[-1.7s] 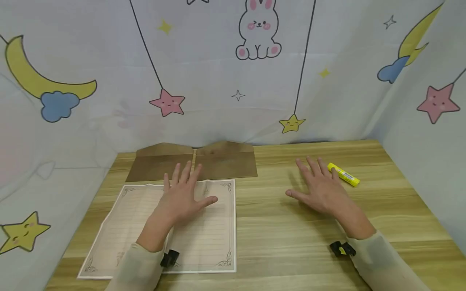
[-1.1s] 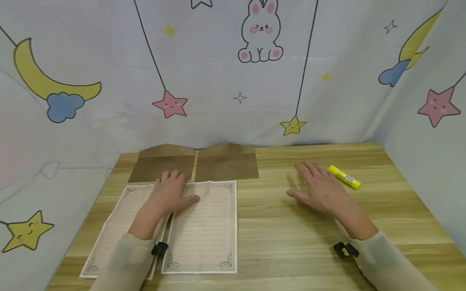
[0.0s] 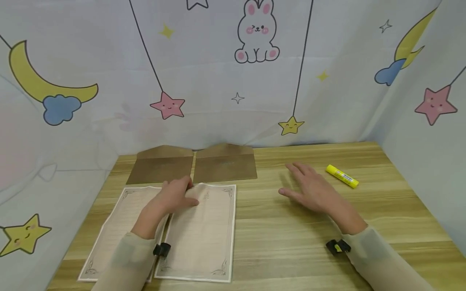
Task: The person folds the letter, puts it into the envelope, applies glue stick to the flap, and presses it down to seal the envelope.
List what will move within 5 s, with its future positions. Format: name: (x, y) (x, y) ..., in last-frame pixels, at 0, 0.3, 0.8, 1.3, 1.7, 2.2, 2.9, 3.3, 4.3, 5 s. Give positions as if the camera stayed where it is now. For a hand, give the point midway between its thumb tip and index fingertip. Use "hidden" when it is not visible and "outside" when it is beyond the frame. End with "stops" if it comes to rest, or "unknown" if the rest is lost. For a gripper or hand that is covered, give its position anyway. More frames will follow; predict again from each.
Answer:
cream letter paper with decorative border: (200, 229) (192, 227) (217, 208) (239, 193) (247, 184) (250, 180) (248, 176) (252, 181) (256, 198) (250, 169)
left hand: (193, 194) (193, 183) (196, 163) (211, 158) (214, 159) (229, 173) (229, 174) (228, 178) (242, 184) (232, 169)
right hand: (278, 175) (274, 176) (266, 177) (259, 180) (267, 177) (273, 163) (267, 172) (271, 169) (253, 165) (264, 161)

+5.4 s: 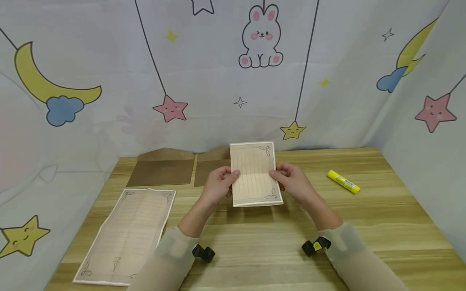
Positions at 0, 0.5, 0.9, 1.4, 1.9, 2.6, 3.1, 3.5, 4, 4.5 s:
cream letter paper with decorative border: (255, 174) (254, 176) (255, 182) (252, 178) (250, 177) (249, 184) (248, 180) (248, 177) (249, 179) (252, 186)
left hand: (236, 173) (231, 170) (234, 172) (233, 170) (233, 169) (237, 171) (233, 168) (230, 165) (233, 168) (238, 171)
right hand: (265, 172) (267, 169) (268, 170) (268, 168) (265, 173) (242, 166) (252, 169) (265, 172) (259, 171) (242, 165)

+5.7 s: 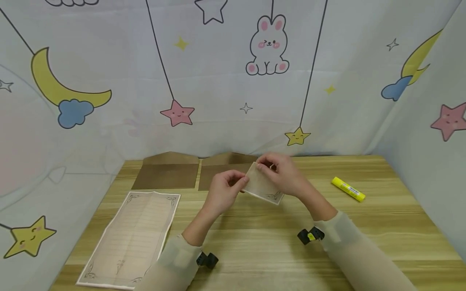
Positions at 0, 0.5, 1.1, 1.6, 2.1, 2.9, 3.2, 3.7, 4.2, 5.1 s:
cream letter paper with decorative border: (262, 185) (260, 194) (250, 169) (249, 163) (253, 168) (276, 172) (285, 175) (289, 176) (292, 176) (291, 181)
brown paper envelope: (228, 163) (228, 163) (228, 163) (228, 163) (228, 163) (228, 163) (228, 163) (239, 175) (251, 191) (255, 206)
left hand: (245, 178) (245, 178) (230, 170) (234, 175) (241, 180) (224, 171) (216, 172) (219, 179) (227, 187) (225, 192)
right hand: (253, 165) (247, 174) (270, 152) (259, 167) (260, 168) (284, 167) (292, 170) (296, 171) (299, 170) (298, 176)

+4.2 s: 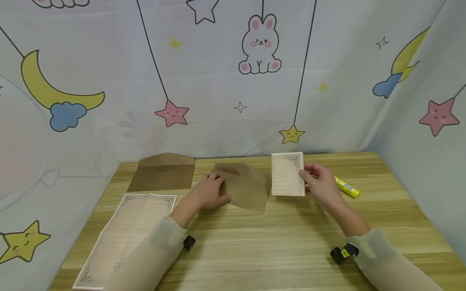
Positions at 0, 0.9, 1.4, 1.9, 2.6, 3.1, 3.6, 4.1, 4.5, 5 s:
cream letter paper with decorative border: (288, 174) (287, 179) (286, 179) (281, 178) (273, 165) (268, 167) (267, 175) (264, 175) (265, 178) (269, 175)
brown paper envelope: (242, 187) (245, 202) (245, 203) (240, 187) (245, 183) (247, 183) (248, 181) (247, 180) (251, 180) (257, 175)
left hand: (224, 187) (221, 192) (217, 194) (216, 172) (221, 169) (221, 170) (222, 168) (224, 167) (226, 167) (231, 171)
right hand: (294, 168) (293, 174) (292, 174) (288, 172) (280, 163) (275, 163) (268, 170) (263, 171) (262, 175) (264, 172)

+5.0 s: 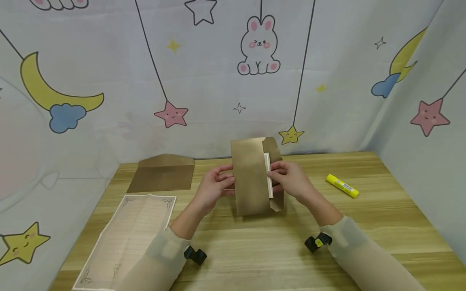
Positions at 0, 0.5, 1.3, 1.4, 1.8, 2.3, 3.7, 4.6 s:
brown paper envelope: (256, 176) (256, 176) (238, 168) (239, 167) (244, 168) (254, 173) (254, 193) (256, 193)
left hand: (231, 172) (232, 172) (224, 173) (225, 173) (233, 177) (217, 176) (222, 195) (221, 182)
right hand: (263, 172) (261, 173) (276, 165) (276, 169) (264, 182) (276, 178) (280, 193) (290, 181)

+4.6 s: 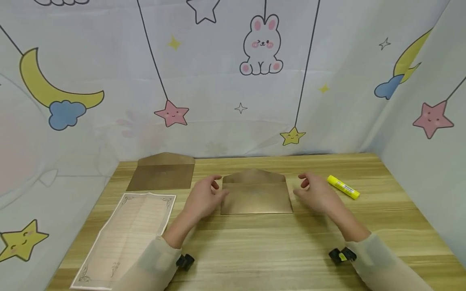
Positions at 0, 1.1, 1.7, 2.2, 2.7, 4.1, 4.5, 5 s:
yellow glue stick: (343, 187) (334, 182) (332, 178) (312, 175) (276, 172) (252, 179) stops
left hand: (221, 183) (225, 177) (225, 177) (228, 177) (244, 175) (248, 180) stops
right hand: (291, 182) (327, 182) (325, 178) (302, 168) (273, 164) (256, 174) stops

